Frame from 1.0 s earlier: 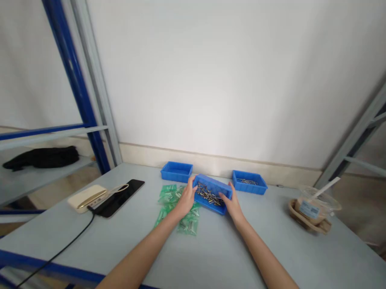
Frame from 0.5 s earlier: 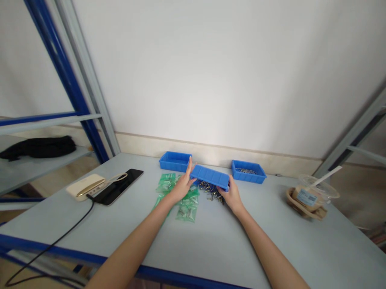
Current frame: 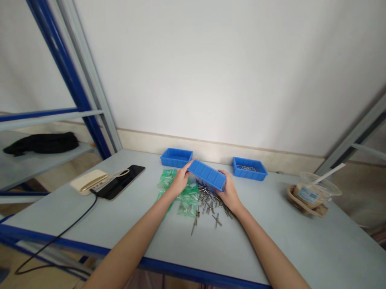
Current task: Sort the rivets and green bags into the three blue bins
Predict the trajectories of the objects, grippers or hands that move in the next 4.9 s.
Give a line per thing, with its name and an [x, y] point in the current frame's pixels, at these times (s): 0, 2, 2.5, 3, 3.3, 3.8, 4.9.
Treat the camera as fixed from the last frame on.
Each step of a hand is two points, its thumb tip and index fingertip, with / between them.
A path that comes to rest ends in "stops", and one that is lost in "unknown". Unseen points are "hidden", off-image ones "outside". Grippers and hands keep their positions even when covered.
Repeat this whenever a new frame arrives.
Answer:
blue plastic bin: [207, 175] [199, 160] stops
blue plastic bin: [249, 169] hidden [229, 171] [217, 172] [218, 173] [216, 175] [232, 167]
bunch of silver rivets: [248, 168] hidden [232, 174] [218, 176] [217, 178] [216, 180] [214, 198]
left hand: [191, 172]/[195, 160] [194, 171]/[198, 171] [206, 174]/[206, 178] [205, 180]/[201, 163] [203, 181]/[200, 161] [201, 184]/[201, 161] [200, 174]/[199, 158]

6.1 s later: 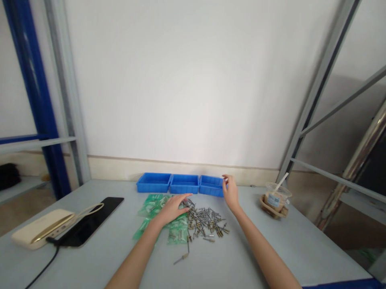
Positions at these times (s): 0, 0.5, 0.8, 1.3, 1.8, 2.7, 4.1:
small green bag: hidden hidden [181, 206] [188, 195] [201, 201] [187, 187] [160, 183]
left hand: [188, 209]/[192, 195] [181, 213]/[182, 204] [183, 206]/[182, 207] [185, 193]/[184, 195] [199, 205]/[195, 203] [183, 185]/[181, 188] [198, 206]/[198, 198]
right hand: [224, 181]/[222, 177] [202, 208]/[201, 206] [204, 212]/[203, 212] [202, 210]/[202, 208] [203, 205]/[200, 201] [201, 208]/[198, 208] [197, 215]/[195, 206]

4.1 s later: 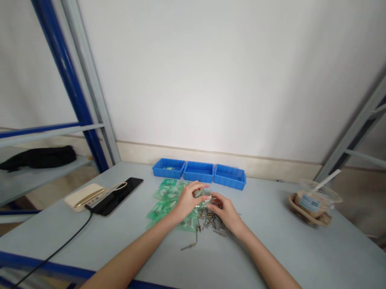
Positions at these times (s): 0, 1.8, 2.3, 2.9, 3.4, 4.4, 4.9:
small green bag: [205, 197] hidden [172, 169] stops
small green bag: hidden hidden hidden [211, 188] [213, 192] [209, 200] [206, 191]
right hand: [206, 205]/[206, 195] [212, 195]/[206, 200] [209, 198]/[204, 204] [210, 202]/[210, 187] [213, 196]/[213, 197] [215, 199]/[210, 198] [214, 194]/[209, 194]

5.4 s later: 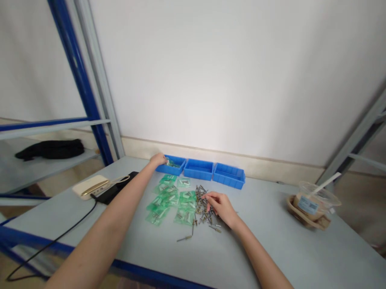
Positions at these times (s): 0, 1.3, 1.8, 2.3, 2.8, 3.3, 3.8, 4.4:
small green bag: [184, 183] [204, 190] [201, 181] [175, 163] [172, 163] [168, 163] stops
small green bag: [168, 179] [168, 179] [168, 179] [168, 179] [168, 179] [172, 180] [201, 189] [205, 190]
left hand: [173, 156]/[170, 155] [203, 193]/[203, 186] [197, 175]/[196, 177] [175, 161]/[172, 163] [174, 165]/[170, 166] [175, 181]/[168, 180] [205, 193]/[202, 184] [202, 189]/[200, 190]
right hand: [205, 195]/[201, 198] [211, 192]/[208, 188] [213, 188]/[214, 180] [207, 195]/[203, 195] [206, 198]/[201, 198] [203, 202]/[198, 204] [207, 195]/[206, 192] [208, 196]/[208, 191]

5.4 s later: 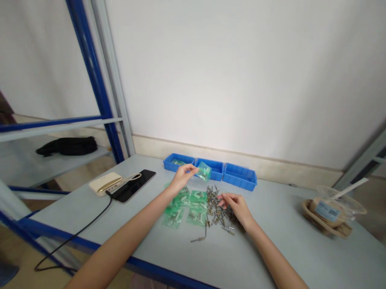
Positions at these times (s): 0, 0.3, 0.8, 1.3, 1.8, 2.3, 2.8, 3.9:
small green bag: [204, 171] [179, 159] [181, 163] [181, 163] [181, 163] [181, 163] hidden hidden
small green bag: hidden hidden hidden [190, 180] [220, 195] [204, 178] [185, 163] [182, 163]
left hand: [198, 169]/[196, 171] [176, 157]/[173, 159] [176, 166]/[171, 166] [191, 185]/[190, 178] [214, 193]/[214, 192] [200, 175]/[199, 177] [185, 159]/[180, 162] unknown

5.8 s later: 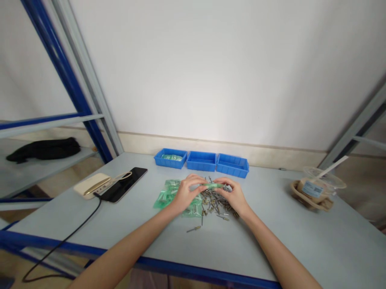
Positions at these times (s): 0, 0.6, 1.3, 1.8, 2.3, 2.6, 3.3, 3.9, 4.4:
small green bag: [212, 186] [175, 153] [172, 156] [172, 156] [172, 156] [172, 156] [172, 156] hidden hidden
small green bag: [173, 185] [173, 185] [173, 185] [175, 185] [212, 185] [213, 182] [197, 170] [176, 156] [171, 157]
left hand: [206, 185]/[206, 187] [172, 151]/[171, 157] [174, 165]/[170, 165] [176, 187]/[176, 179] [213, 190]/[212, 183] [210, 183]/[208, 181] [192, 166]/[190, 169] [176, 156]/[172, 158] [183, 186]/[182, 181]
right hand: [214, 188]/[213, 185] [214, 185]/[209, 187] [211, 188]/[206, 190] [211, 190]/[206, 191] [213, 188]/[210, 185] [216, 184]/[216, 182] [215, 184]/[211, 181] [209, 191]/[206, 192] [208, 194]/[204, 195]

